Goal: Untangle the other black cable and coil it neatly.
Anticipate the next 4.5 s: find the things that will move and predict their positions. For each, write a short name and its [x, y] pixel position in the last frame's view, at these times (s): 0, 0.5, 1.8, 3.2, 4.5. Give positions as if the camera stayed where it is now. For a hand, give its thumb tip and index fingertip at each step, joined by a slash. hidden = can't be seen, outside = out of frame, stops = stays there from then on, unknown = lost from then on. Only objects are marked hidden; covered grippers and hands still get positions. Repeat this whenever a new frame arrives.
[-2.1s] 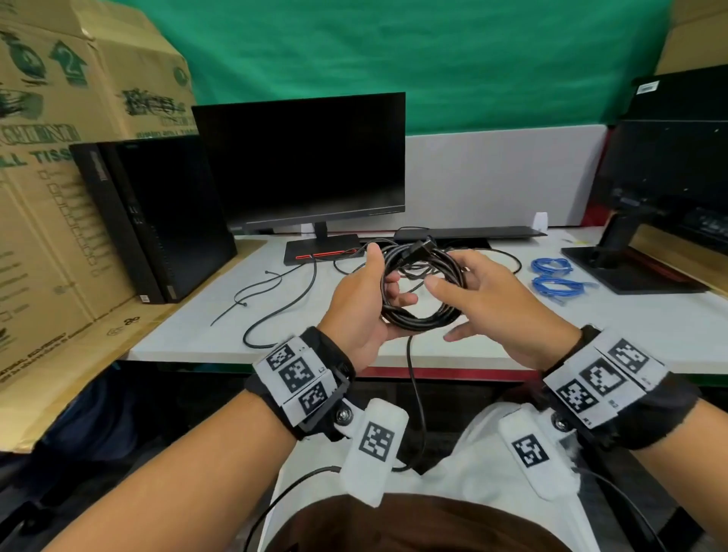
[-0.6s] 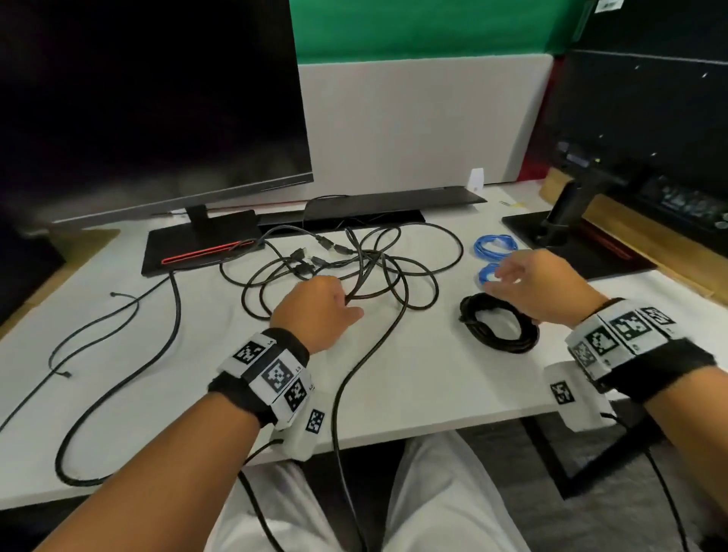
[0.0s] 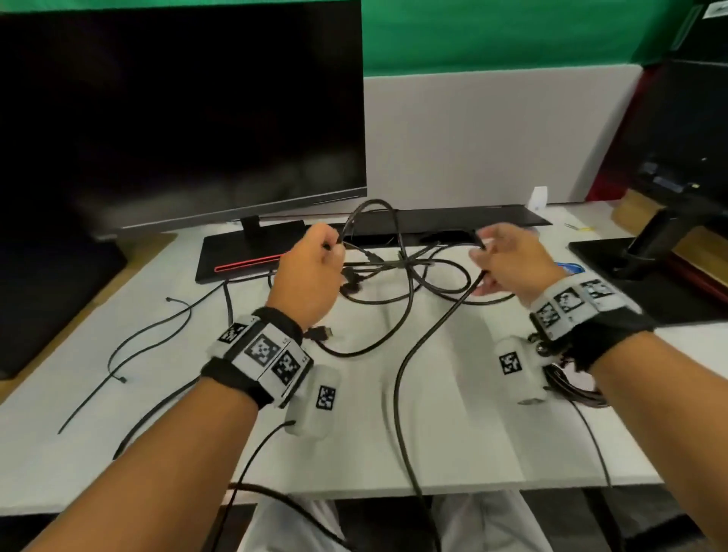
black cable: [438, 324] [478, 269] outside hidden hidden
black cable: [392, 273] [422, 289] outside stops
left hand: [339, 244]/[344, 252] [362, 284]/[350, 271] outside unknown
right hand: [468, 249]/[472, 239] [498, 153]/[496, 154] [396, 277]/[360, 247] [604, 540]/outside unknown

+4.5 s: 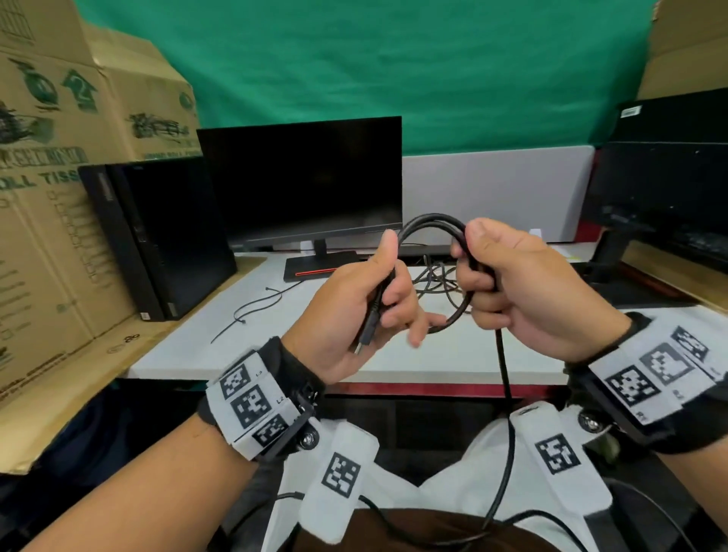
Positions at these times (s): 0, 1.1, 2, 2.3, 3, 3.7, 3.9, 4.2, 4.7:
black cable: [430, 267] [385, 301] [418, 296] [394, 307] [362, 281] [315, 275] [360, 290] [419, 297] [417, 285]
left hand: [396, 234]/[388, 300] [350, 235]/[335, 285] [393, 229]/[413, 291] [384, 214]/[376, 281] [357, 210]/[355, 280] [360, 269]/[356, 315] [351, 240]/[356, 322] [405, 243]/[389, 315] [390, 232]/[409, 275]
right hand: [464, 223]/[456, 258] [430, 327]/[426, 341] [444, 254]/[422, 281] [417, 289]/[405, 268] [408, 299]/[421, 256] [409, 399]/[414, 405] [448, 248]/[437, 259] [436, 260]/[403, 265] [451, 250]/[419, 242]

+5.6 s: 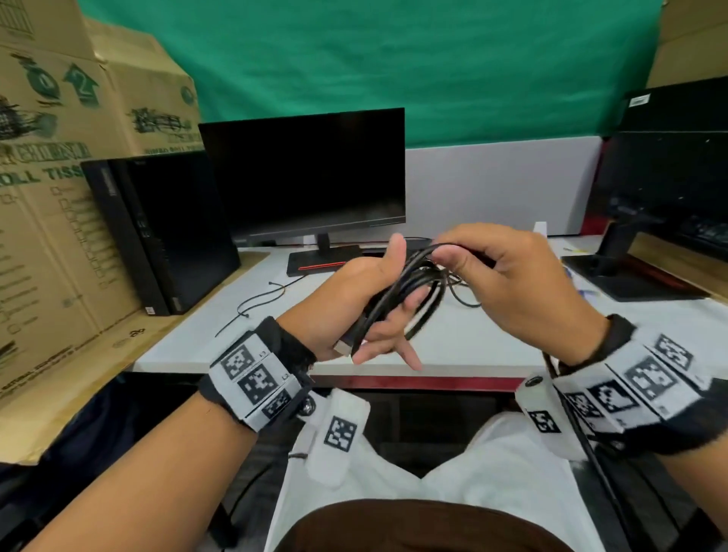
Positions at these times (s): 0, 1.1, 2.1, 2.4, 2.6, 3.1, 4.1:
black cable: [407, 290] [362, 263] [398, 296] [415, 318] [406, 305] [426, 300] [401, 292]
left hand: [411, 239]/[417, 309] [377, 219]/[394, 220] [400, 323]/[393, 333] [429, 337]/[394, 346] [427, 320]/[394, 332] [446, 279]/[430, 273] [427, 267]/[426, 277]
right hand: [438, 245]/[426, 258] [402, 378]/[410, 364] [438, 316]/[420, 286] [434, 333]/[404, 251] [420, 293]/[391, 275] [435, 280]/[423, 280] [424, 293]/[443, 323]

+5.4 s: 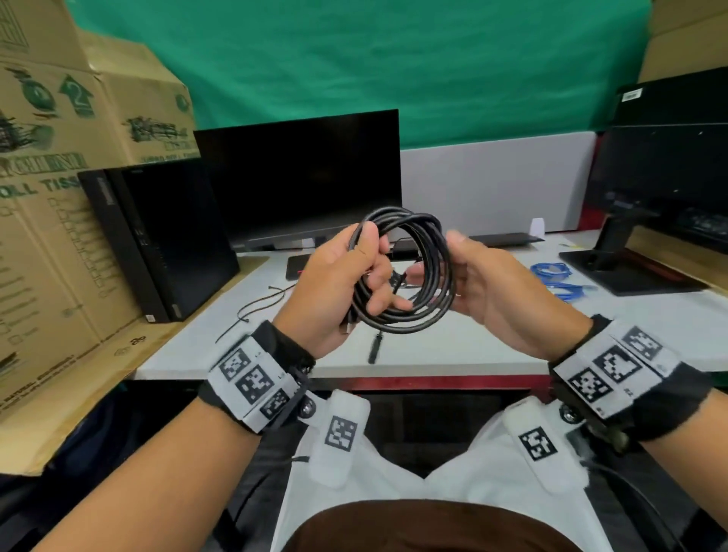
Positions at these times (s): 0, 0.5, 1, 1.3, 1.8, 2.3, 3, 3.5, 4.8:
black cable: [404, 271] [424, 285] [415, 294] [412, 288] [398, 268] [396, 268] [434, 306] [405, 287] [417, 296]
left hand: [379, 228]/[392, 253] [410, 269]/[416, 282] [422, 263]/[433, 261] [407, 258]/[414, 267] [392, 247]/[402, 279] [374, 256]/[380, 271] [425, 303]/[409, 220] [377, 266]/[363, 218] [416, 302]/[419, 280]
right hand: [437, 241]/[409, 260] [439, 269]/[445, 251] [407, 315]/[427, 317] [423, 324]/[467, 304] [436, 244]/[450, 294] [420, 270]/[479, 294] [442, 281]/[430, 267] [407, 293]/[440, 244] [415, 288]/[405, 280]

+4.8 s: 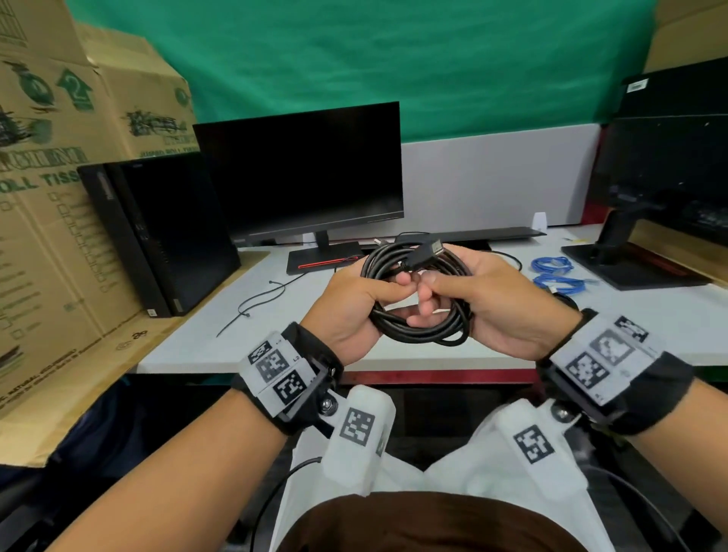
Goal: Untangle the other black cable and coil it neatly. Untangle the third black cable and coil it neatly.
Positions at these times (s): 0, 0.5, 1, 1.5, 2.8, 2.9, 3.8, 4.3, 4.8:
black cable: [416, 290] [446, 316] [424, 302] [440, 321] [496, 277] [512, 267] [503, 268] [507, 273] [507, 273]
black cable: [506, 259] [506, 259] [506, 259] [506, 259] [452, 258] [468, 263] [424, 272] [389, 275] [384, 267]
left hand: [416, 296]/[418, 274] [432, 302]/[422, 316] [411, 289]/[406, 298] [425, 302]/[412, 320] [457, 255]/[455, 241] [461, 269]/[468, 252] [407, 306]/[420, 282] [379, 282]/[374, 287] [361, 284]/[367, 272]
right hand: [414, 282]/[404, 273] [425, 252]/[446, 273] [439, 242]/[431, 272] [425, 274]/[425, 299] [515, 276]/[516, 280] [528, 266]/[532, 270] [515, 260]/[522, 260] [395, 285]/[394, 257] [406, 265]/[419, 263]

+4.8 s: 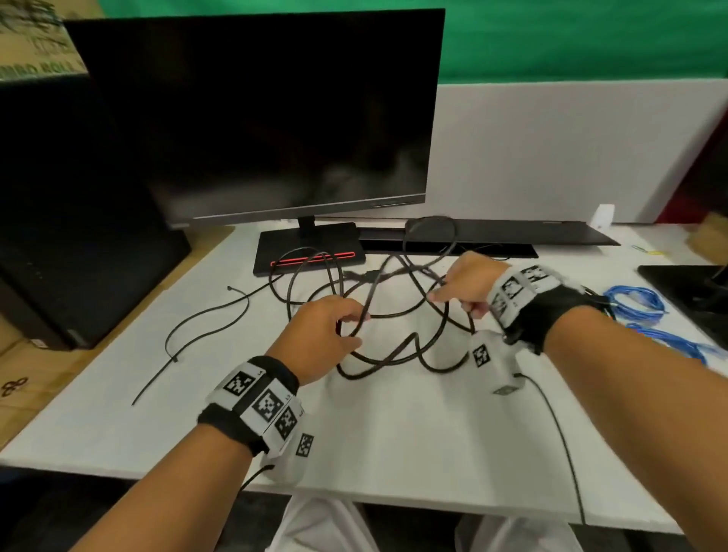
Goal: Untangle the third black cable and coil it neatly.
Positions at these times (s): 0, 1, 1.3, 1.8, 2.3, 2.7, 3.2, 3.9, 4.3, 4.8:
black cable: [398, 305] [484, 291] outside outside outside outside outside hidden outside outside
left hand: [362, 335]/[372, 316] [372, 300]/[360, 245] [440, 498]/[404, 378] outside outside [413, 544]/outside outside/[437, 551] outside outside [357, 509]/[370, 535]
right hand: [431, 300]/[450, 298] [565, 245]/[562, 277] [722, 434]/[701, 460] outside outside outside outside outside outside outside

